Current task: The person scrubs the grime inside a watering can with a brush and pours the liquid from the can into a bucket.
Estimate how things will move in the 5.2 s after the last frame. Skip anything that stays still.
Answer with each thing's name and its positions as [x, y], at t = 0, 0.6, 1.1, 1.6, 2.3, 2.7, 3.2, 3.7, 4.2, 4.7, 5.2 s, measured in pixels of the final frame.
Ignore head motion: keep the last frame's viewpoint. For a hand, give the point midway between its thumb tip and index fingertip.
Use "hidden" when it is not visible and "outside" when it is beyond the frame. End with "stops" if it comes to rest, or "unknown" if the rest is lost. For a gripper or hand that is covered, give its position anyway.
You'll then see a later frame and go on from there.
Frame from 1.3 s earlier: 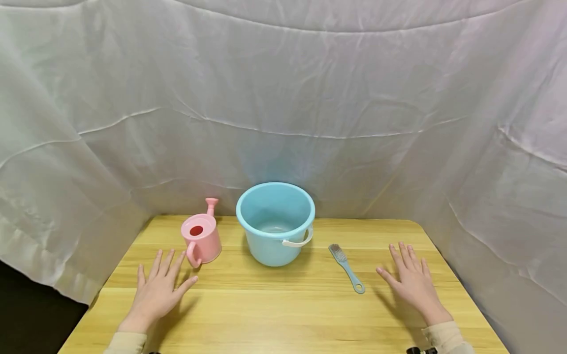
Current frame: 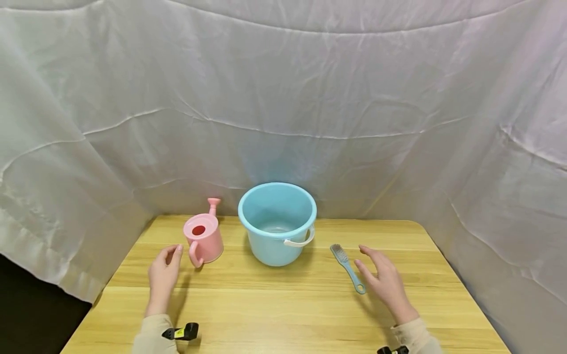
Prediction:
pink watering can: [204, 238] [204, 238] [204, 238] [201, 243] [194, 254] [192, 261] [194, 270] [207, 274] [221, 278] [240, 280] [260, 280]
left hand: [181, 246] [194, 248] [198, 249] [190, 252] [177, 263] [169, 274] [172, 278] unknown
right hand: [360, 255] [334, 255] [307, 260] [289, 267] [266, 275] [256, 268] [247, 269] [244, 272] [254, 276] [273, 280] [293, 280]

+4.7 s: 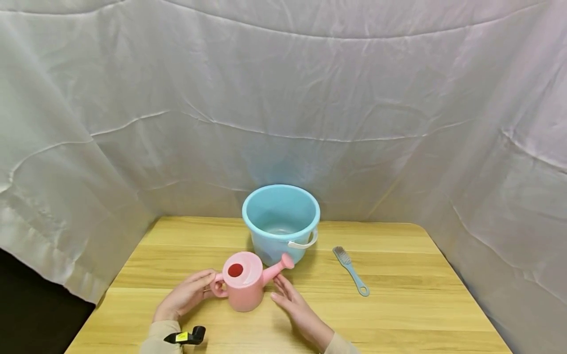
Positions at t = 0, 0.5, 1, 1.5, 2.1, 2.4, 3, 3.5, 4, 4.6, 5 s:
pink watering can: [244, 281] [264, 281] [280, 284] [286, 285] stops
left hand: [218, 282] [238, 282] [258, 284] [265, 284] stops
right hand: [277, 282] [297, 282] [314, 284] [335, 282] [364, 259] [364, 266] [363, 282] [362, 285] [363, 285] [362, 285] [363, 281]

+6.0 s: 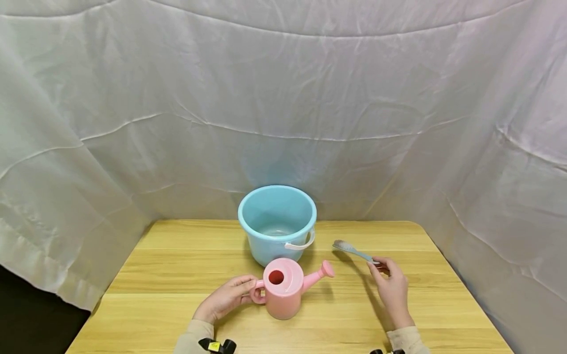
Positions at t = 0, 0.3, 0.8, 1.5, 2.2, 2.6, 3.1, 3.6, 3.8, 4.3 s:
blue scrub brush: [355, 252] [358, 249] [365, 244] [350, 254] [311, 263] [299, 267] [293, 269] [285, 266] [280, 267] [274, 266]
right hand: [372, 261] [377, 256] [389, 252] [377, 260] [338, 263] [321, 262] [309, 262] [292, 259] [284, 257] [272, 244]

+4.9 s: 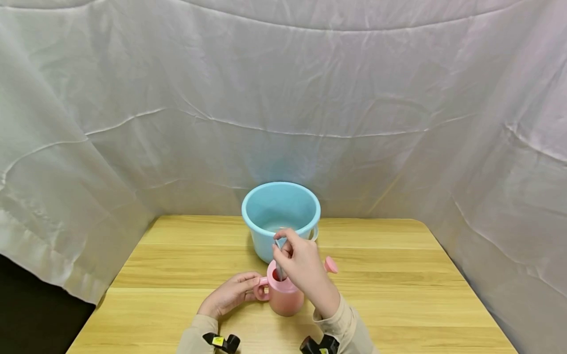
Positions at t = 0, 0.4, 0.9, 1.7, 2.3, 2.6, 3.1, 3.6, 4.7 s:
right hand: [277, 242] [278, 247] [279, 258] [277, 264] [287, 254] [289, 253] [284, 268] [281, 272] [279, 270]

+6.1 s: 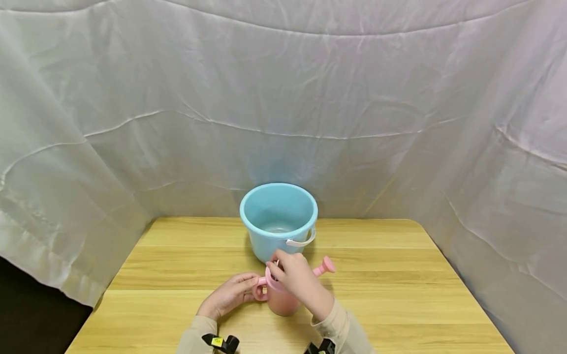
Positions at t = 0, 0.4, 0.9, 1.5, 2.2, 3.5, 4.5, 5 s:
blue scrub brush: [275, 274] [273, 272] [274, 266] [276, 262] [278, 267] [281, 265] stops
right hand: [273, 263] [271, 275] [271, 268] [276, 263] [276, 267] [279, 264] [281, 272] [284, 269]

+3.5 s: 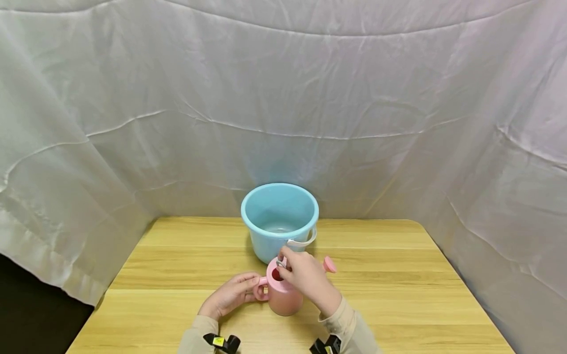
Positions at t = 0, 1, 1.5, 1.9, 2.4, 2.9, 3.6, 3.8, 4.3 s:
blue scrub brush: [283, 265] [285, 269] [287, 266] [284, 272] [285, 268] [279, 277] [280, 272] [279, 275] hidden

